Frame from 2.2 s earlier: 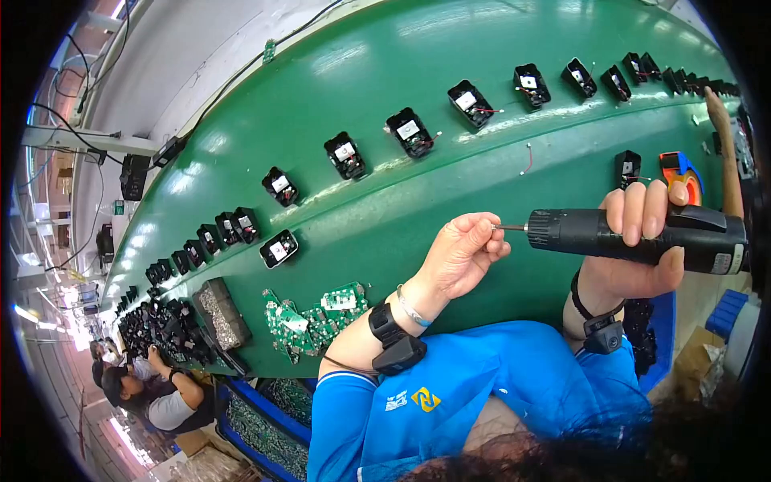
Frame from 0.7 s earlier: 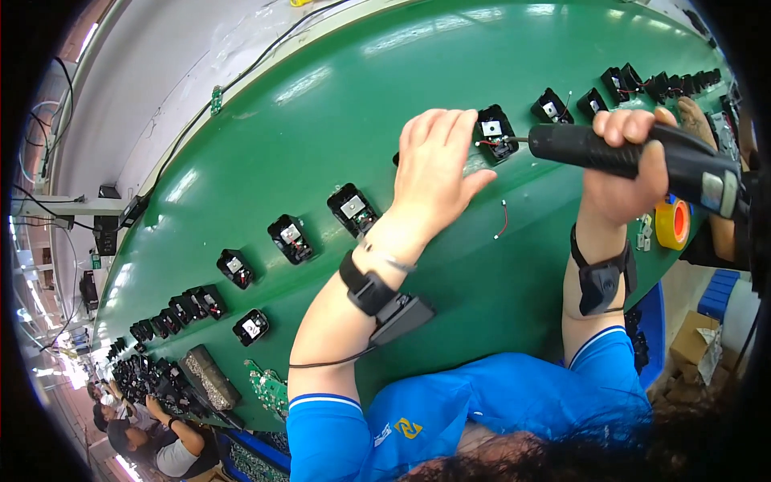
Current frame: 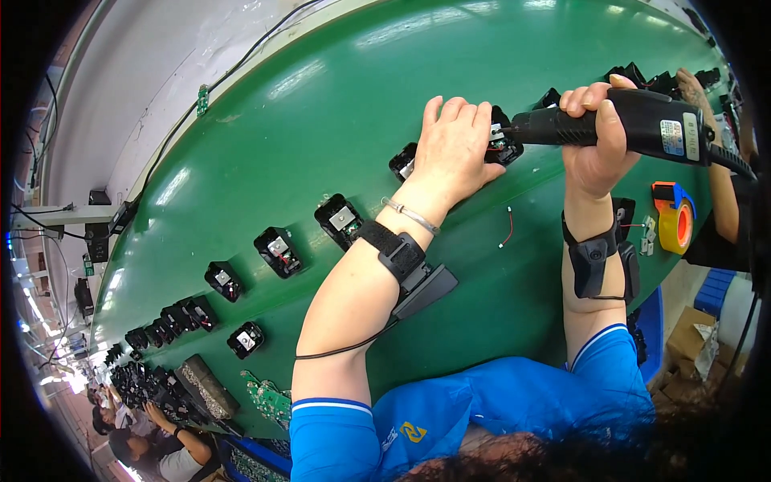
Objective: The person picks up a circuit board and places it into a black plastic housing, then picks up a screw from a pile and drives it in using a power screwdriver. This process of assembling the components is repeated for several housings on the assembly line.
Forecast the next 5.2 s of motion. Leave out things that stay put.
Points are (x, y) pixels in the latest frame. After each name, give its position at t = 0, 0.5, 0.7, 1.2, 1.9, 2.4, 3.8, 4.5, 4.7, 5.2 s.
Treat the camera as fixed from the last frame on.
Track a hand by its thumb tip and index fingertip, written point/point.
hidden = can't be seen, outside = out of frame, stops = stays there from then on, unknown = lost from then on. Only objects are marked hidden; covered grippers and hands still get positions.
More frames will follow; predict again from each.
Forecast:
black power screwdriver: (628, 144) (613, 125) (610, 125) (603, 124) (646, 188) (596, 299) (678, 326) (679, 142) (665, 119) (654, 111)
small silver screw: hidden hidden hidden hidden hidden hidden (523, 303) (585, 119) hidden hidden
left hand: (497, 165)/(487, 107) (506, 165)/(492, 107) (507, 166)/(493, 107) (505, 165)/(492, 111) (497, 163)/(481, 102) (367, 359)/(360, 353) (519, 303)/(521, 296) (565, 143)/(547, 69) (559, 139)/(541, 65) (552, 139)/(545, 65)

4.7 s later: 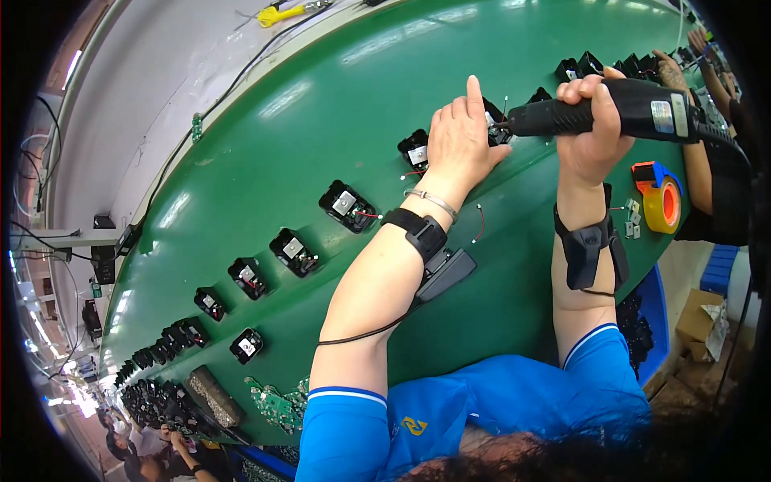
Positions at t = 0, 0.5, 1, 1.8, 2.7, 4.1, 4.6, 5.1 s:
black power screwdriver: (602, 112) (594, 105) (589, 102) (575, 110) (611, 232) (567, 349) (546, 349) (546, 344)
black plastic housing: (246, 346) (246, 346) (246, 346) (246, 346) (246, 346) (428, 328) (441, 327) (446, 325)
left hand: (503, 152)/(470, 80) (495, 153)/(473, 79) (493, 156)/(473, 80) (489, 160)/(470, 83) (354, 320)/(333, 300) (444, 343)/(393, 302) (454, 346)/(416, 304) unknown
right hand: (600, 92)/(604, 67) (593, 80)/(595, 66) (587, 80)/(588, 64) (553, 92)/(562, 76) (628, 218)/(618, 179) (586, 359)/(587, 302) (563, 359)/(561, 304) (565, 353)/(560, 299)

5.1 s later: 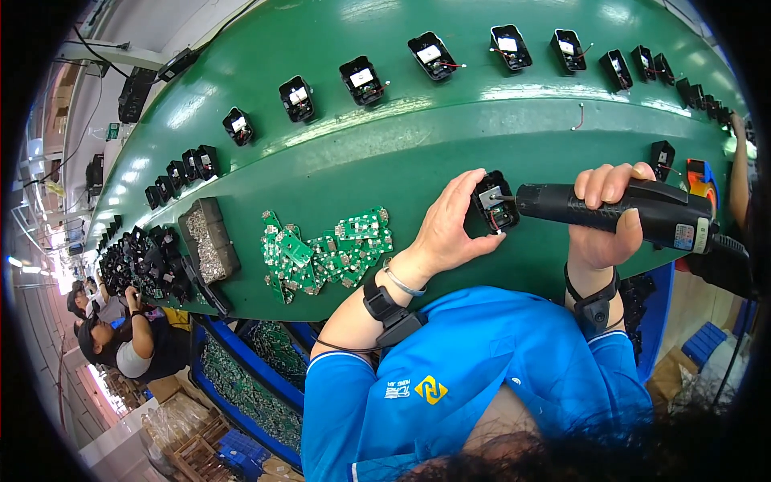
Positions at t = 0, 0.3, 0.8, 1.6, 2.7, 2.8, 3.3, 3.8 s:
black power screwdriver: (617, 210) (615, 211) (612, 222) (653, 202) (682, 245) (678, 248) (645, 222) (638, 214)
black plastic housing: (495, 202) (498, 203) (499, 203) (509, 199) (509, 199) (509, 199) (517, 202) (520, 204)
right hand: (635, 222)/(635, 165) (626, 227)/(631, 170) (612, 244)/(623, 183) (667, 204)/(669, 152) (689, 244)/(705, 207) (686, 252)/(697, 207) (653, 231)/(660, 182) (648, 222)/(652, 175)

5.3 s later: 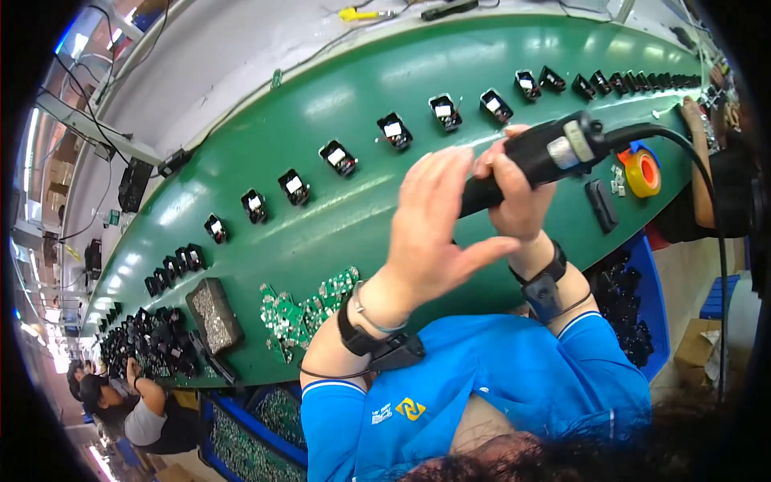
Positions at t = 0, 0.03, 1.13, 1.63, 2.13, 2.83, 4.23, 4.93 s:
black power screwdriver: (530, 160) (535, 154) (527, 213) (512, 209) (504, 213) (496, 215) (568, 193) (551, 191)
black plastic housing: hidden hidden (444, 240) (445, 240) (447, 241) (448, 240) (421, 228) (315, 161)
left hand: (505, 241)/(473, 158) (522, 237)/(489, 143) (458, 282)/(420, 215) (458, 265)/(434, 216) (458, 263)/(439, 215) (457, 262)/(440, 215) (425, 249)/(404, 203) (347, 192)/(331, 173)
right hand: (499, 159)/(513, 129) (490, 156)/(506, 127) (539, 214)/(534, 165) (526, 212)/(520, 165) (518, 226)/(510, 173) (505, 235)/(501, 180) (591, 194)/(584, 148) (576, 182)/(560, 148)

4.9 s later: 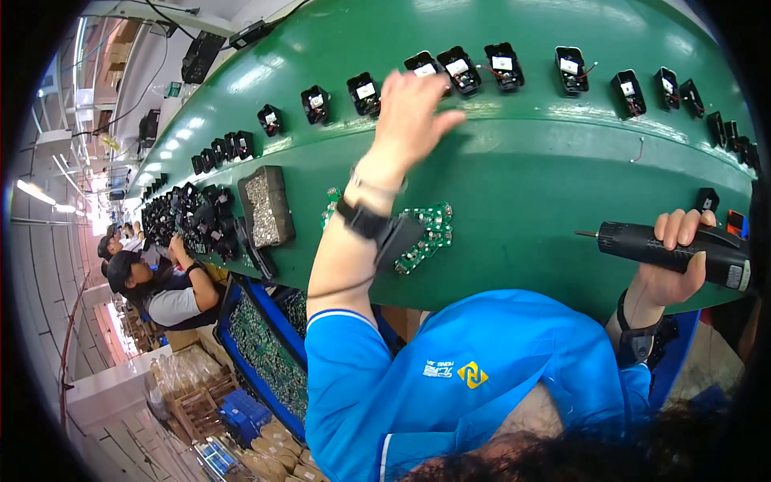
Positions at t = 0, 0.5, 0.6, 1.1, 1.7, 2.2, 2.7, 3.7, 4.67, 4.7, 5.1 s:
black power screwdriver: (677, 251) (654, 254) (655, 256) (679, 261) (713, 296) (702, 285) (672, 240) (667, 248) (688, 267) (692, 274) (705, 257)
black plastic housing: (425, 72) (387, 84) stops
handful of silver screws: hidden hidden hidden hidden hidden hidden hidden (252, 212) (460, 211) (472, 211) (603, 219)
left hand: (459, 122)/(446, 94) (420, 249)/(404, 209) (436, 245)/(410, 199) (435, 231)/(413, 198) (625, 180)/(632, 165) (487, 240)/(488, 222) (284, 209)/(270, 192) (247, 184)/(256, 189) (575, 186)/(559, 189) (584, 195)/(569, 194) (592, 222)/(593, 202)
right hand: (701, 263)/(704, 212) (672, 254)/(670, 202) (673, 258)/(672, 206) (683, 257)/(691, 221) (718, 295)/(727, 269) (721, 283)/(721, 262) (695, 235)/(695, 203) (684, 238)/(688, 206) (702, 270)/(709, 234) (705, 275)/(712, 239) (714, 257)/(719, 223)

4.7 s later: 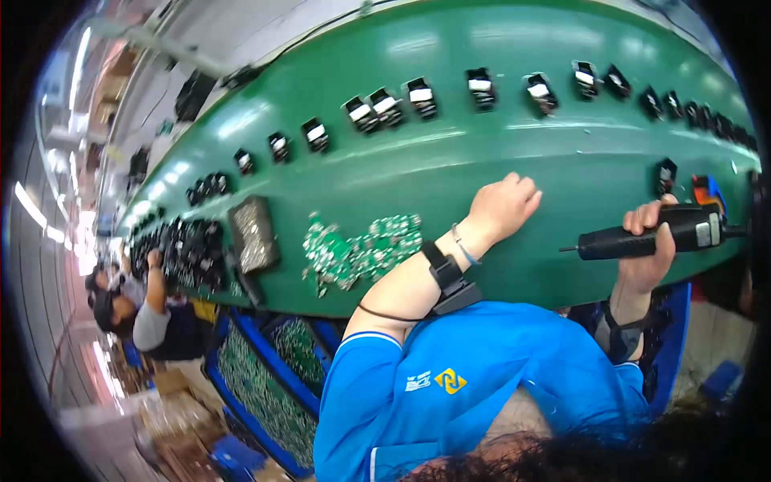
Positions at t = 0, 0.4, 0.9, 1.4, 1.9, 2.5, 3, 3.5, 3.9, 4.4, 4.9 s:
black power screwdriver: (652, 235) (663, 219) (651, 193) (660, 192) (663, 163) (673, 150) (678, 150) (656, 89) (628, 72) (623, 75) (620, 72)
handful of silver screws: (432, 211) (536, 211) (556, 218) stops
small silver screw: hidden hidden hidden hidden hidden (561, 171) (572, 173) (574, 78) (556, 73) hidden hidden
left hand: (536, 196)/(522, 197) (549, 222)/(547, 202) (522, 215)/(527, 188) (535, 202)/(532, 199) (545, 191)/(542, 188) (553, 168)/(560, 166) (566, 169)/(574, 169) (561, 135)/(548, 77) (559, 130)/(554, 69) stops
right hand: (665, 230)/(665, 196) (673, 215)/(671, 184) (661, 185)/(656, 159) (669, 187)/(665, 161) (672, 161)/(664, 132) (704, 158)/(691, 113) (707, 166)/(697, 113) (672, 95)/(665, 61) (638, 70)/(632, 43) (630, 71)/(627, 45) (618, 71)/(623, 45)

